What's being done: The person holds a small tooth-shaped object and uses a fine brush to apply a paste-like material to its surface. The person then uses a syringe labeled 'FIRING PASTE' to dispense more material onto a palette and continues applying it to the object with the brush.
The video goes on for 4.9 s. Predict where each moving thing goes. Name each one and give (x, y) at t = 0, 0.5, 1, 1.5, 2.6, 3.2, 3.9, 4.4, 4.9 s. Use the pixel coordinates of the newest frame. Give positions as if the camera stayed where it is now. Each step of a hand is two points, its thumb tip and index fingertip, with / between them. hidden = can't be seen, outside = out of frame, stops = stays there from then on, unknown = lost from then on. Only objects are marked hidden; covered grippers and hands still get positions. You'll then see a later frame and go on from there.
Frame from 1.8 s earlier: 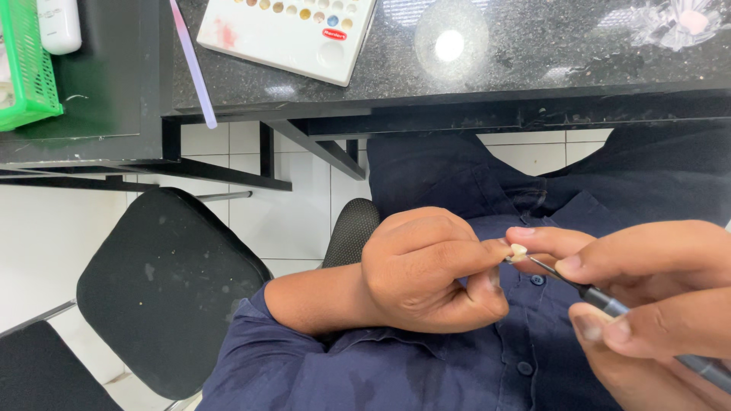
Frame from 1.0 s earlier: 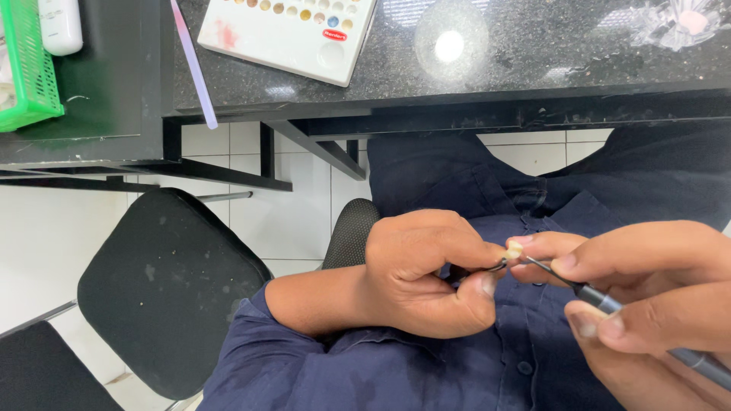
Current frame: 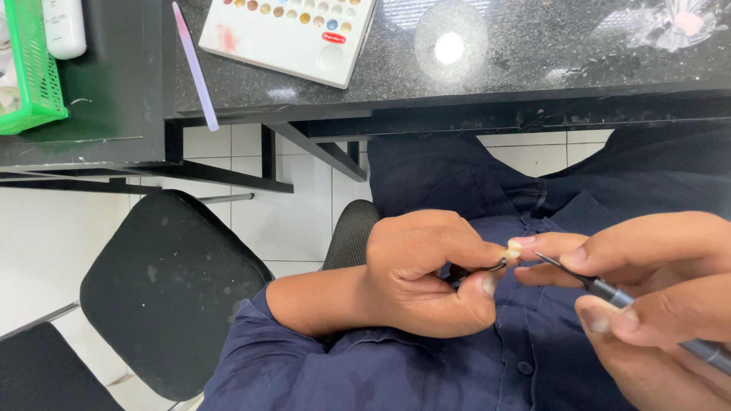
small tooth crown: (513, 249) (514, 250) (517, 250) (517, 252) (442, 138) (376, 180) (336, 208) (391, 141) outside
curved metal crown-holding tweezers: (480, 269) (480, 270) (483, 269) (486, 270) (441, 195) (381, 199) (338, 229) (404, 174) (722, 156)
fine brush with dark blue handle: (634, 308) (636, 312) (636, 312) (634, 316) outside (538, 46) stops
small black syringe cap: hidden hidden hidden hidden hidden hidden hidden (557, 37) outside
left hand: (492, 269)/(494, 255) (492, 270)/(495, 256) (491, 268)/(499, 253) (494, 269)/(502, 254) (437, 182)/(454, 159) (387, 202)/(394, 185) (350, 221)/(353, 207) (429, 174)/(439, 155) outside
right hand: (578, 286)/(613, 301) (576, 288)/(613, 304) (579, 292)/(617, 301) (574, 292)/(608, 299) outside/(555, 14) outside outside outside outside

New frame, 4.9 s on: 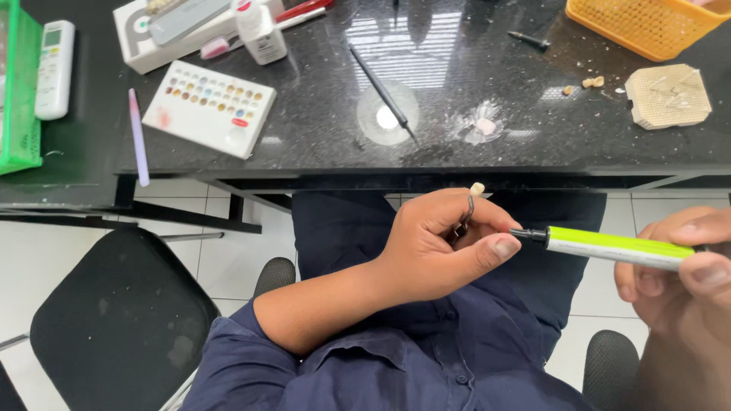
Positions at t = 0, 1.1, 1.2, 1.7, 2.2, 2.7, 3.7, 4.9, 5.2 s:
small tooth crown: (477, 188) (519, 175) (497, 178) (253, 110) (257, 115) (265, 115) (276, 131) (278, 133) (280, 126)
curved metal crown-holding tweezers: (464, 221) (507, 208) (490, 204) (285, 133) (285, 133) (292, 132) (301, 146) (304, 149) (307, 142)
green and white firing paste syringe: (640, 251) outside outside (674, 79) (673, 81) (669, 85) (661, 82) (689, 76) outside
small black syringe cap: (522, 233) (533, 235) (516, 234) (317, 149) (320, 150) (328, 150) (340, 159) stops
left hand: (511, 246)/(510, 233) (527, 218)/(516, 245) (504, 208)/(498, 239) (297, 133)/(330, 159) (300, 132)/(334, 159) (308, 134)/(340, 160) (322, 144)/(345, 166) (324, 149)/(350, 172) (323, 142)/(350, 168)
right hand: (705, 261)/(684, 236) (705, 275)/(718, 268) outside (642, 100)/(645, 78) (632, 95)/(634, 80) (627, 100)/(630, 89) (631, 106)/(631, 100) (663, 93)/(658, 82) outside

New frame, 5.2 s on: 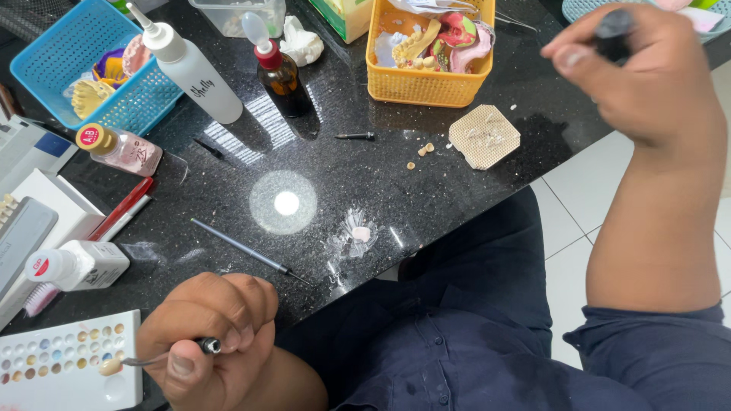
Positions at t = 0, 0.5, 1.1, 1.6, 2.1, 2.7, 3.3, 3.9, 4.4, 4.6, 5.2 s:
green and white firing paste syringe: (613, 38) (616, 63) (617, 67) (613, 74) (614, 72) (620, 72) (618, 72) (619, 73) (609, 69) (596, 65) (613, 66)
left hand: (173, 357)/(231, 340) (188, 354)/(238, 341) (195, 327)/(237, 327) (204, 306)/(241, 310) (216, 305)/(243, 311) (228, 305)/(249, 309) (239, 310)/(251, 314) (242, 315)/(249, 319) (244, 310)/(238, 313) (243, 311)/(239, 315) (238, 314)/(235, 317)
right hand: (596, 48)/(574, 69) (723, 19)/(650, 65) outside/(647, 71) outside/(642, 76) outside/(647, 69) outside/(656, 68) outside/(652, 69) outside/(650, 71) (724, 6)/(637, 66) outside/(627, 69) (724, 13)/(644, 74)

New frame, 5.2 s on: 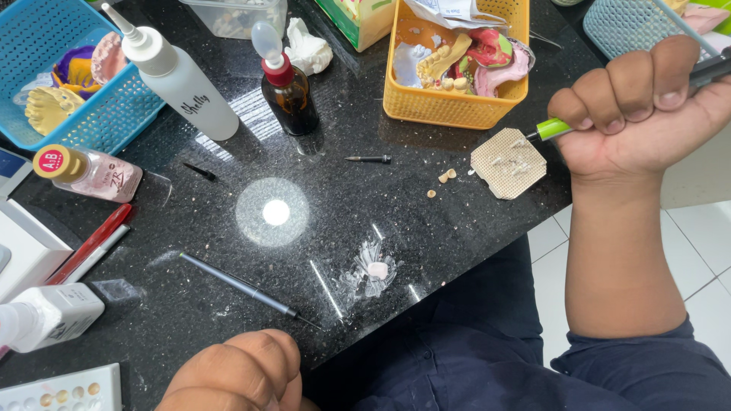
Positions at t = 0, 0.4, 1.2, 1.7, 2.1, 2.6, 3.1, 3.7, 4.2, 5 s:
green and white firing paste syringe: (628, 99) (626, 100) (625, 100) (613, 154) (439, 341) outside outside outside outside (674, 144)
small black syringe cap: hidden hidden hidden (239, 410) outside outside outside (282, 382) (289, 382) hidden
left hand: outside outside (271, 404)/(257, 409) outside/(249, 384) outside/(230, 410) outside/(264, 396) outside/(274, 406) outside/(277, 407) outside/(276, 399) outside/(225, 407)
right hand: outside/(664, 114) outside/(657, 116) (726, 58)/(669, 114) (670, 170)/(634, 174) (417, 275)/(413, 225) (563, 349)/(514, 322) (494, 309)/(471, 293) (472, 303)/(465, 291) (455, 299)/(460, 290) (595, 136)/(617, 141)

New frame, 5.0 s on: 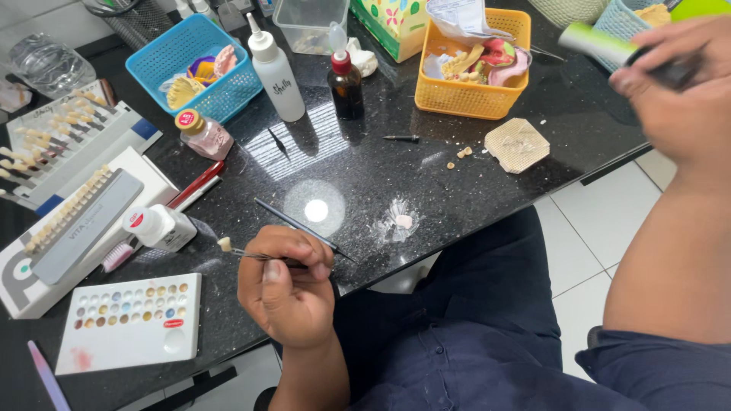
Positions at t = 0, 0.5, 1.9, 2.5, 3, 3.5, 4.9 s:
small tooth crown: (225, 243) (281, 210) (447, 263) (413, 251) (364, 253) (286, 257) (306, 234)
curved metal crown-holding tweezers: (268, 258) (318, 244) (434, 295) (396, 288) (339, 318) (257, 265) (264, 240)
green and white firing paste syringe: (628, 55) (583, 99) (583, 99) hidden hidden hidden hidden
angled steel tweezers: (548, 54) (547, 66) (556, 222) (499, 231) (464, 215) hidden (437, 146)
left hand: (275, 258)/(302, 247) (320, 244)/(344, 221) (426, 303)/(450, 302) (384, 299)/(412, 304) (319, 298)/(361, 320) (265, 269)/(248, 253) (270, 246)/(255, 225)
right hand: (598, 92)/(617, 94) (566, 58)/(567, 44) (566, 264)/(535, 228) (507, 248)/(498, 224) (476, 239)/(463, 222) unknown

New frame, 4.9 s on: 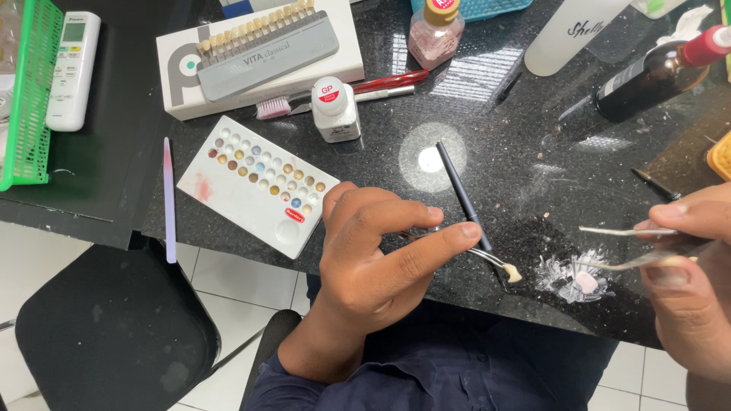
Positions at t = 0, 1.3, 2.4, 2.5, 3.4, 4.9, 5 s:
small tooth crown: (512, 273) (494, 214) (488, 229) (488, 230) (496, 235) (435, 183) (450, 187)
curved metal crown-holding tweezers: (457, 243) (442, 232) (423, 257) (423, 257) (424, 260) (406, 243) (419, 236)
fine brush with dark blue handle: (468, 208) (468, 208) (468, 208) (468, 208) (468, 208) (642, 191) (673, 182)
angled steel tweezers: (662, 245) (633, 200) (574, 228) (574, 229) (569, 232) (549, 147) (549, 147)
left hand: (448, 245)/(472, 230) (442, 252)/(447, 213) (395, 255)/(416, 259) (395, 256)/(416, 259) (394, 253)/(417, 265) (397, 249)/(428, 241) (406, 248)/(439, 228)
right hand: (653, 256)/(668, 226) (634, 225)/(638, 192) (581, 243)/(580, 204) (579, 241)/(577, 205) (576, 240)/(574, 212) (548, 178)/(558, 179) (578, 164)/(575, 155)

